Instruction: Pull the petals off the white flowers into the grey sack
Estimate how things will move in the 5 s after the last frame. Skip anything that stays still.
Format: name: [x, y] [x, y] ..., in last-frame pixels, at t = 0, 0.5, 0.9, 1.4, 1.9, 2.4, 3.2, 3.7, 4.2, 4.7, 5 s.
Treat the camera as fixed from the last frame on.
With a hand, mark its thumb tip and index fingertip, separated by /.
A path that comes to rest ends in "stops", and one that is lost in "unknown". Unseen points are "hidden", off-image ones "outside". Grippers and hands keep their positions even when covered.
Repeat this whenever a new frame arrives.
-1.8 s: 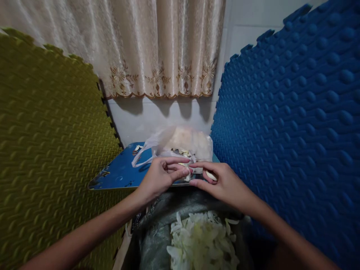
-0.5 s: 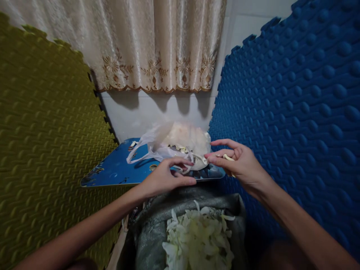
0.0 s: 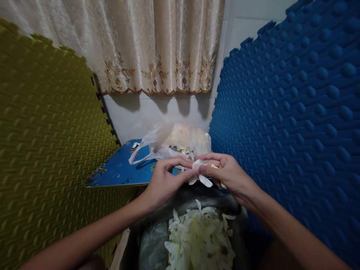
bunch of white flowers: [202, 173] [193, 188] [222, 177] [196, 170] [195, 178] [220, 150] [197, 168] [210, 156] [200, 172] [194, 166] [206, 160]
left hand: [198, 168]/[196, 167] [199, 194]/[200, 188] [199, 183]/[201, 181] [195, 170]/[197, 172] [195, 172]/[191, 176] [182, 166]/[177, 171] [190, 162]/[192, 165] [180, 153]/[180, 158] [195, 168]/[198, 161] [190, 159]/[189, 160] [185, 153]/[181, 154]
right hand: [196, 169]/[197, 161] [211, 187]/[211, 188] [213, 167]/[199, 164] [199, 160]/[200, 150] [192, 176]/[192, 170] [216, 143]/[212, 144] [197, 160]/[200, 154] [212, 151]/[223, 148] [197, 170]/[207, 161] [201, 163]/[206, 157] [209, 156]/[214, 153]

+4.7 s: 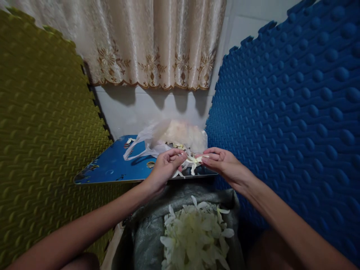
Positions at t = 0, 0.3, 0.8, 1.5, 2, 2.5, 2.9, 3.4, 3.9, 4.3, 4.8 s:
bunch of white flowers: [193, 162] [204, 156] [199, 172] [198, 171] [202, 176] [211, 165] [213, 166] [213, 164] [214, 166] [214, 167] [216, 172]
left hand: [190, 155]/[187, 156] [184, 148]/[180, 150] [197, 164]/[198, 161] [195, 168]/[198, 154] [197, 174]/[200, 175] [205, 201]/[206, 201] [203, 177]/[212, 189] [204, 210]/[211, 197] [201, 250]/[207, 228] [200, 231]/[212, 227] [200, 214]/[203, 205]
right hand: [200, 159]/[204, 154] [207, 152]/[213, 149] [199, 164]/[200, 164] [198, 167]/[200, 165] [200, 162]/[203, 158] [207, 162]/[212, 161] [208, 163]/[211, 163] [210, 162]/[213, 162] [209, 164]/[213, 164] [209, 166]/[213, 166] [214, 170]/[209, 171]

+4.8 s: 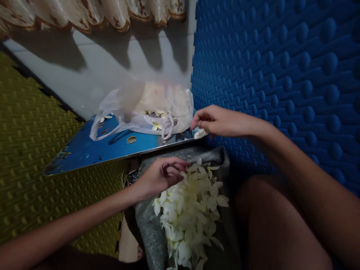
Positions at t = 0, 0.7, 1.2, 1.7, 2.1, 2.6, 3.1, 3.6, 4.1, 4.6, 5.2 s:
bunch of white flowers: [200, 133] [172, 153] [172, 143] [168, 144] [162, 138] [165, 142] [171, 132] [170, 142] [164, 124] [165, 132] [168, 121]
left hand: [185, 178]/[190, 168] [177, 159]/[175, 150] [172, 141]/[168, 137] [170, 144]/[172, 131] [161, 137]/[158, 131] [164, 136]/[158, 135] [175, 151]/[163, 100] [156, 126]/[159, 127] [150, 117]/[157, 100] [157, 131]/[150, 96] [156, 122]/[159, 105]
right hand: [198, 131]/[191, 134] [178, 155]/[189, 161] [180, 145]/[185, 153] [176, 148]/[185, 153] [169, 135]/[167, 144] [154, 143]/[169, 133] [164, 99]/[160, 122] [154, 115]/[165, 129] [166, 114]/[166, 125] [162, 129]/[161, 126] [170, 123]/[175, 121]

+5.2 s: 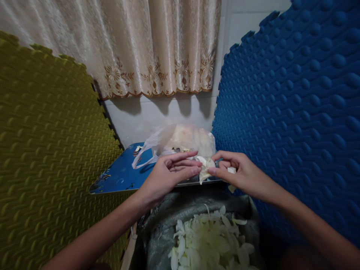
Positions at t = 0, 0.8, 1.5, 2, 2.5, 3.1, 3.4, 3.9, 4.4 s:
bunch of white flowers: [205, 168] [226, 170] [234, 167] [213, 182] [231, 173] [220, 183] [225, 176] [226, 174] [230, 170]
left hand: [200, 169]/[198, 154] [197, 166]/[194, 172] [198, 167]/[194, 173] [200, 170]/[194, 177] [210, 218]/[209, 194] [208, 183]/[206, 177] [191, 159]/[189, 160] [188, 153]/[185, 157] [195, 165]/[188, 167]
right hand: [207, 170]/[209, 168] [215, 155]/[232, 172] [215, 153]/[211, 157] [200, 176]/[203, 181] [211, 164]/[215, 172] [199, 174]/[214, 182] [205, 164]/[204, 168] [208, 158]/[207, 163] [209, 166]/[214, 169]

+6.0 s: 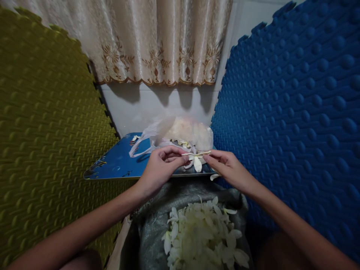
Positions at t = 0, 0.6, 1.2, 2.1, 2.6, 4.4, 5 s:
bunch of white flowers: [197, 160] [202, 161] [203, 163] [208, 167] [201, 165] [197, 186] [221, 169]
left hand: [190, 156]/[188, 155] [187, 159]/[198, 158] [193, 148]/[192, 153] [195, 151]/[195, 147] [201, 159]/[197, 163] [203, 176]/[201, 180] [205, 171]/[210, 170]
right hand: [203, 157]/[196, 158] [205, 154]/[200, 161] [206, 152]/[203, 160] [202, 160]/[203, 164] [202, 158]/[208, 166] [214, 185]/[218, 192] [214, 166]/[217, 176]

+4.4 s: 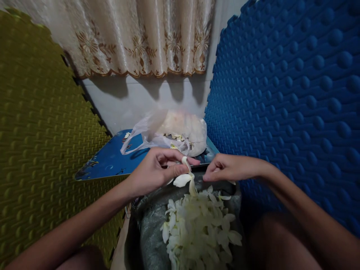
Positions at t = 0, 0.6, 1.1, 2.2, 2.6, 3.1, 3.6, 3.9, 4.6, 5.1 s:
bunch of white flowers: [186, 177] [211, 159] [203, 163] [225, 140] [202, 170] [217, 167] [225, 178] [219, 178] [219, 154] [197, 167]
left hand: [192, 167]/[191, 171] [196, 161]/[201, 160] [196, 158]/[198, 151] [188, 163]/[179, 150] [191, 158]/[184, 151] [180, 146]/[172, 141] [196, 165]/[192, 162] [203, 172]/[211, 171] [193, 164]/[193, 173] [196, 170]/[192, 171]
right hand: [205, 175]/[210, 181] [204, 156]/[207, 166] [190, 163]/[202, 165] [220, 128]/[229, 140] [193, 165]/[194, 165] [207, 165]/[207, 170] [210, 176]/[216, 180] [202, 167]/[207, 176] [200, 162]/[198, 156] [193, 169]/[187, 162]

